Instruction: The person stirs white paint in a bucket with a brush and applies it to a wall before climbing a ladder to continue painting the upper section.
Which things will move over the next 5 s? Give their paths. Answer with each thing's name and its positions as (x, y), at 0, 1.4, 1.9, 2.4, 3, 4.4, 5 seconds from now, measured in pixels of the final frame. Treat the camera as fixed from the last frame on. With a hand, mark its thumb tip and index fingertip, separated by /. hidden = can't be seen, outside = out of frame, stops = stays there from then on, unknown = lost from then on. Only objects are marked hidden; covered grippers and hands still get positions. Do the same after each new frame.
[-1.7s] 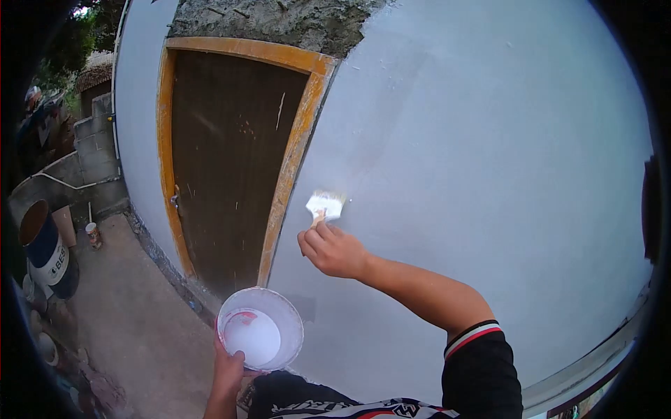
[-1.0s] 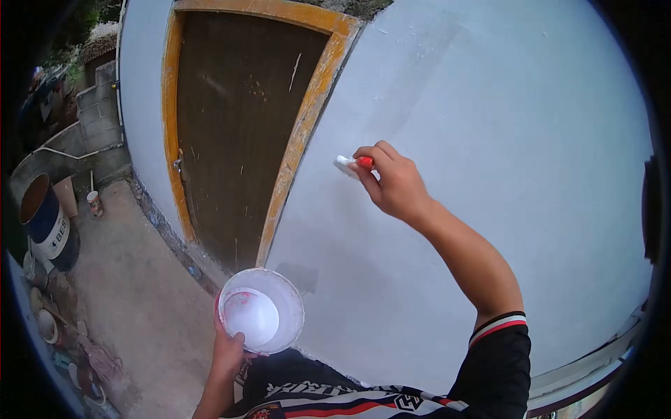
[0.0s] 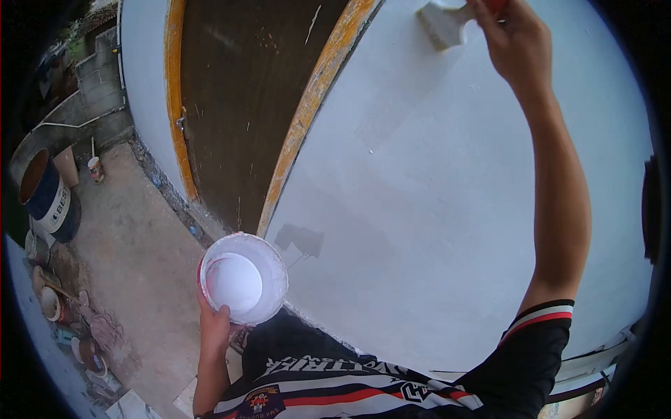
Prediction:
white and red paint bucket: (243, 279) (251, 289) (254, 292) (255, 292) (270, 285) (250, 300) (250, 298)
paintbrush with red-tipped handle: (456, 18) (364, 165) (357, 149) (414, 87) outside (314, 223) (390, 129)
left hand: (225, 306)/(206, 281) (233, 314)/(213, 286) (235, 316)/(215, 290) (236, 315)/(218, 290) (248, 312)/(230, 279) (231, 324)/(212, 297) (231, 319)/(214, 294)
right hand: (470, 0)/(477, 1) (369, 162)/(375, 157) (365, 147)/(369, 138) (440, 82)/(449, 78) unknown

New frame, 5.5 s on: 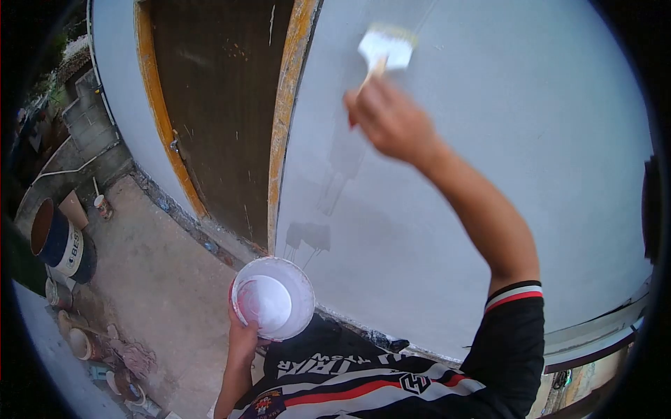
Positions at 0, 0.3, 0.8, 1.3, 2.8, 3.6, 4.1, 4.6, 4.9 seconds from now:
paintbrush with red-tipped handle: (380, 61) (333, 172) (337, 185) hidden (335, 239) (340, 217) (417, 89) (407, 68) (387, 73)
right hand: (354, 111)/(358, 98) (320, 212)/(317, 196) (343, 193)/(341, 187) outside (356, 222)/(354, 224) (368, 229)/(362, 228) (464, 113)/(455, 108) (396, 112)/(393, 96) (365, 117)/(363, 101)

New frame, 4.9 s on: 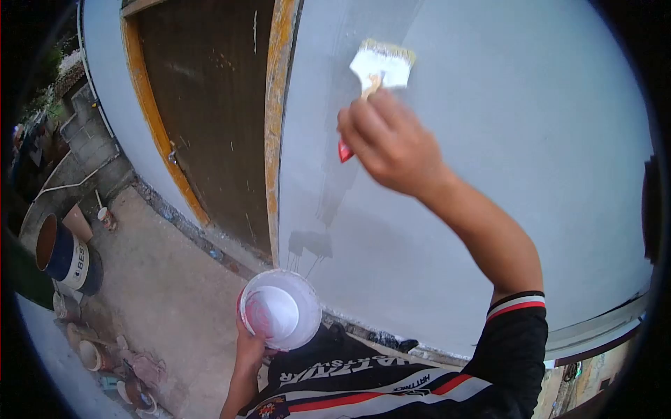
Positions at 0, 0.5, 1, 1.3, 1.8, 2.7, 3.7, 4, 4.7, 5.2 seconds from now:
white and red paint bucket: (280, 310) (282, 303) (287, 293) (288, 291) (294, 283) (289, 289) (295, 298) (310, 301) (364, 315) (369, 302)
paintbrush with red-tipped handle: (375, 82) outside outside outside outside outside (372, 130) (388, 230) (364, 322) (363, 310)
left hand: (263, 330)/(247, 310) (265, 329)/(243, 302) (270, 319)/(249, 293) (271, 314)/(251, 290) (278, 309)/(261, 287) (272, 311)/(252, 287) (274, 324)/(253, 290) (286, 326)/(275, 294) (332, 331)/(328, 296) (340, 320)/(332, 282)
right hand: (353, 134)/(350, 117) outside outside outside outside (382, 40)/(374, 28) (369, 183)/(372, 171) (409, 230)/(413, 221) (368, 332)/(365, 324) (369, 321)/(366, 315)

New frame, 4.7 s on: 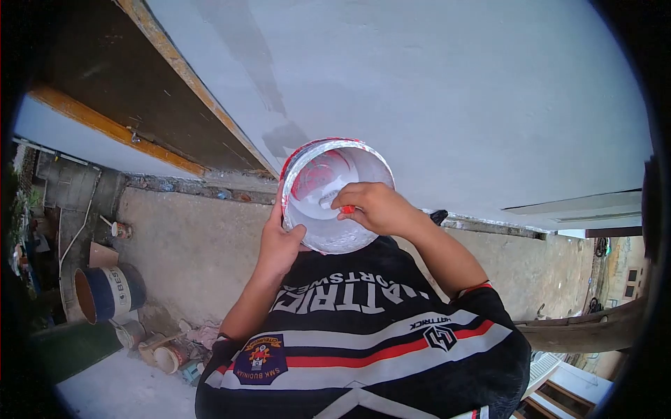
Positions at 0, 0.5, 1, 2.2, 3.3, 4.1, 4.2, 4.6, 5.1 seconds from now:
white and red paint bucket: (335, 196) (339, 178) (335, 176) (327, 196) (325, 194) (302, 200) (305, 200) (304, 197) (306, 193)
paintbrush with red-tipped handle: (335, 204) (337, 190) (335, 179) (322, 186) (333, 186) (302, 185) (305, 190) (309, 183) (310, 190)
left hand: (301, 228)/(286, 187) (308, 211)/(286, 169) (307, 209)/(283, 169) (305, 224)/(286, 194) (303, 223)/(285, 191) (285, 233)/(262, 200) (289, 233)/(261, 199) (288, 228)/(260, 196) (289, 225)/(264, 193)
right hand: (344, 216)/(337, 207) (348, 201)/(342, 194) (347, 192)/(341, 182) (331, 199)/(331, 189) (338, 192)/(338, 184) (311, 189)/(313, 186) (315, 186)/(315, 182) (319, 182)/(319, 177) (321, 177)/(323, 173)

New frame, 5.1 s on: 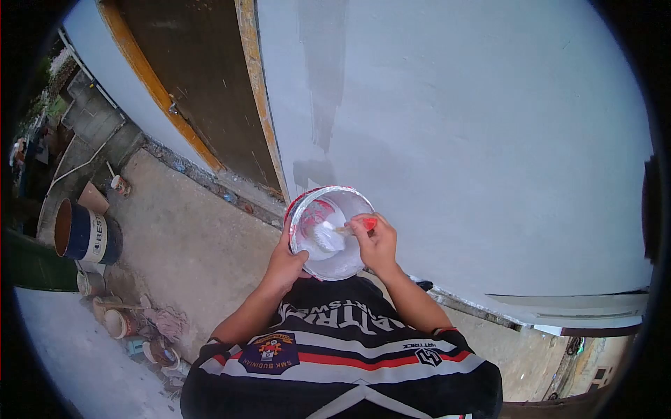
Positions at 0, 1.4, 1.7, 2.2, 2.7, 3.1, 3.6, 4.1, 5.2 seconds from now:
white and red paint bucket: (329, 233) (327, 232) (324, 231) (318, 227) (310, 221) (272, 230) (251, 235) (254, 242) (258, 243)
paintbrush with red-tipped handle: (338, 233) (328, 220) (324, 224) (316, 212) (316, 207) (327, 187) (314, 184) (318, 170) (323, 72)
left hand: (305, 255)/(291, 219) (305, 252)/(287, 218) (304, 252)/(287, 218) (299, 248)/(281, 216) (291, 245)/(275, 212) (259, 256)/(239, 231) (237, 261)/(224, 238) (236, 268)/(227, 245) (239, 268)/(230, 245)
right hand: (351, 225)/(353, 222) (335, 224)/(337, 218) (330, 226)/(332, 219) (322, 216)/(325, 212) (321, 200)/(325, 196) (356, 172)/(357, 171) (323, 199)/(320, 198) (315, 180)/(313, 179) (328, 81)/(326, 81)

